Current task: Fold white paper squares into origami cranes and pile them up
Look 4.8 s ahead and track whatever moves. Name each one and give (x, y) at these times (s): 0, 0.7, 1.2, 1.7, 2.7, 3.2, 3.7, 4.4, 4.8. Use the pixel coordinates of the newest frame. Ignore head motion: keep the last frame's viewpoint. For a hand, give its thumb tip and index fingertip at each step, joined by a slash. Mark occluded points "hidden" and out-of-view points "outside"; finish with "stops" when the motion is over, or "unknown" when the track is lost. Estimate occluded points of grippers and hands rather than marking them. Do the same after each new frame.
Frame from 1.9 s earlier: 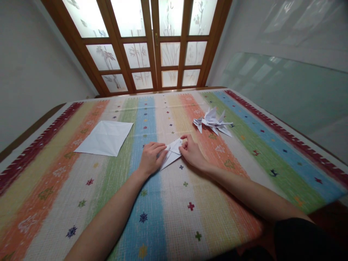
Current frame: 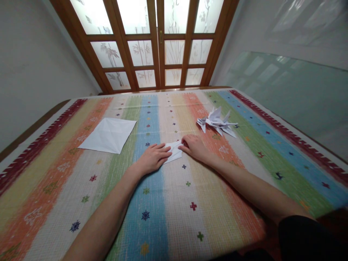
partly folded white paper crane: (174, 151) (176, 148) (170, 139) (174, 149) (168, 155) (166, 155) (163, 157) (166, 155) (169, 159)
left hand: (167, 159)/(173, 156) (172, 156)/(172, 157) (169, 142)/(169, 142) (171, 143)/(171, 149) (165, 167)/(162, 166) (160, 160)/(157, 165) (151, 165)/(152, 163) (178, 183)/(172, 161) (178, 182)/(170, 162)
right hand: (179, 146)/(181, 145) (188, 145)/(180, 139) (181, 142)/(180, 132) (175, 148)/(178, 152) (175, 162)/(175, 165) (170, 159)/(175, 162) (170, 159)/(176, 162) (171, 151)/(168, 144) (167, 153)/(166, 155)

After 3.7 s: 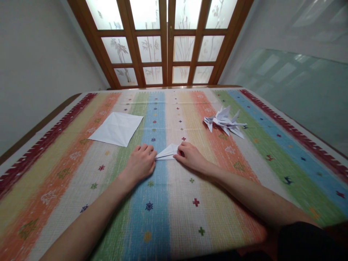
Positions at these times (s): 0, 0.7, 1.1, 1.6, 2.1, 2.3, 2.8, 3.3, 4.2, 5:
partly folded white paper crane: (168, 152) (171, 151) (174, 155) (170, 155) (169, 155) (169, 155) (169, 155) (176, 156) (182, 151) (177, 138)
left hand: (157, 159)/(157, 158) (182, 179)/(176, 157) (182, 178)/(175, 158) (181, 178)/(173, 157) (159, 162)/(156, 156) (157, 156)/(157, 156) (156, 159)/(154, 161) (179, 180)/(175, 156) (176, 158)/(176, 160) (178, 137)/(175, 141)
right hand: (174, 156)/(181, 158) (177, 147)/(174, 140) (173, 149)/(171, 151) (176, 154)/(171, 155) (178, 152)/(172, 153) (177, 151)/(172, 152) (176, 154)/(171, 154) (181, 154)/(173, 153) (193, 144)/(189, 140) (177, 140)/(179, 141)

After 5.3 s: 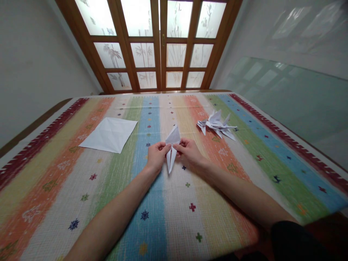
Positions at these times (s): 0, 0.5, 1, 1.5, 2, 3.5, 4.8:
partly folded white paper crane: (172, 146) (173, 147) (173, 147) (173, 150) (172, 152) (172, 144) (165, 143)
left hand: (173, 145)/(170, 147) (172, 146)/(169, 140) (170, 149)/(168, 139) (171, 149)/(170, 144) (171, 147)/(169, 146) stops
right hand: (172, 145)/(176, 148) (174, 145)/(176, 143) (176, 146)/(179, 138) (176, 146)/(177, 146) (174, 150)/(175, 142) (174, 148)/(179, 145) (174, 155)/(170, 149)

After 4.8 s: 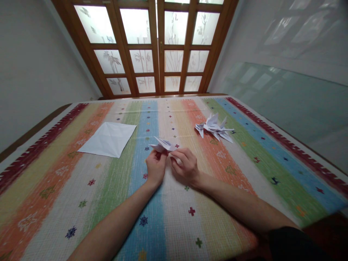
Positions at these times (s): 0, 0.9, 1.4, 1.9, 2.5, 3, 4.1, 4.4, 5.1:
partly folded white paper crane: (164, 146) (164, 149) (165, 149) (161, 148) (155, 145) (153, 146) (156, 144) (164, 152) (169, 157)
left hand: (167, 151)/(166, 149) (171, 153)/(169, 150) (169, 150)/(168, 153) (161, 145)/(160, 151) (154, 142)/(153, 146) (151, 140)/(151, 145) (157, 142)/(154, 146) (165, 146)/(154, 142) (170, 150)/(167, 148)
right hand: (173, 158)/(168, 152) (174, 154)/(169, 152) (170, 151)/(174, 151) (165, 157)/(166, 160) (163, 162)/(165, 163) (166, 161)/(167, 165) (165, 160)/(167, 165) (171, 156)/(170, 144) (173, 161)/(172, 153)

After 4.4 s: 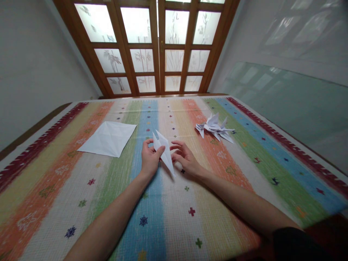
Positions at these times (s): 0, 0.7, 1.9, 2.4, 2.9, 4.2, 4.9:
partly folded white paper crane: (164, 152) (170, 157) (172, 155) stops
left hand: (165, 146)/(155, 142) (170, 150)/(167, 148) (169, 161)/(170, 152) (172, 157)/(170, 154) (168, 153)/(169, 152) (170, 152)/(168, 156) (168, 154)/(168, 156)
right hand: (172, 156)/(171, 144) (173, 161)/(172, 153) (173, 156)/(176, 151) (172, 157)/(175, 152) (173, 154)/(175, 154) (173, 151)/(177, 156) (173, 155)/(172, 156)

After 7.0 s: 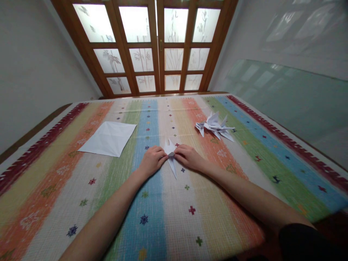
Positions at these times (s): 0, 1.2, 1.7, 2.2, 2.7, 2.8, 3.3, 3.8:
left hand: (168, 157)/(167, 158) (169, 156)/(167, 159) (168, 150)/(165, 157) (169, 151)/(168, 150) (169, 154)/(173, 146) (169, 154)/(173, 146) (169, 155)/(171, 146) (168, 154)/(165, 153)
right hand: (174, 155)/(173, 157) (174, 154)/(175, 156) (174, 151)/(176, 156) (175, 151)/(175, 154) (175, 151)/(174, 152) (175, 151)/(174, 152) (176, 152)/(176, 150) (172, 155)/(172, 147)

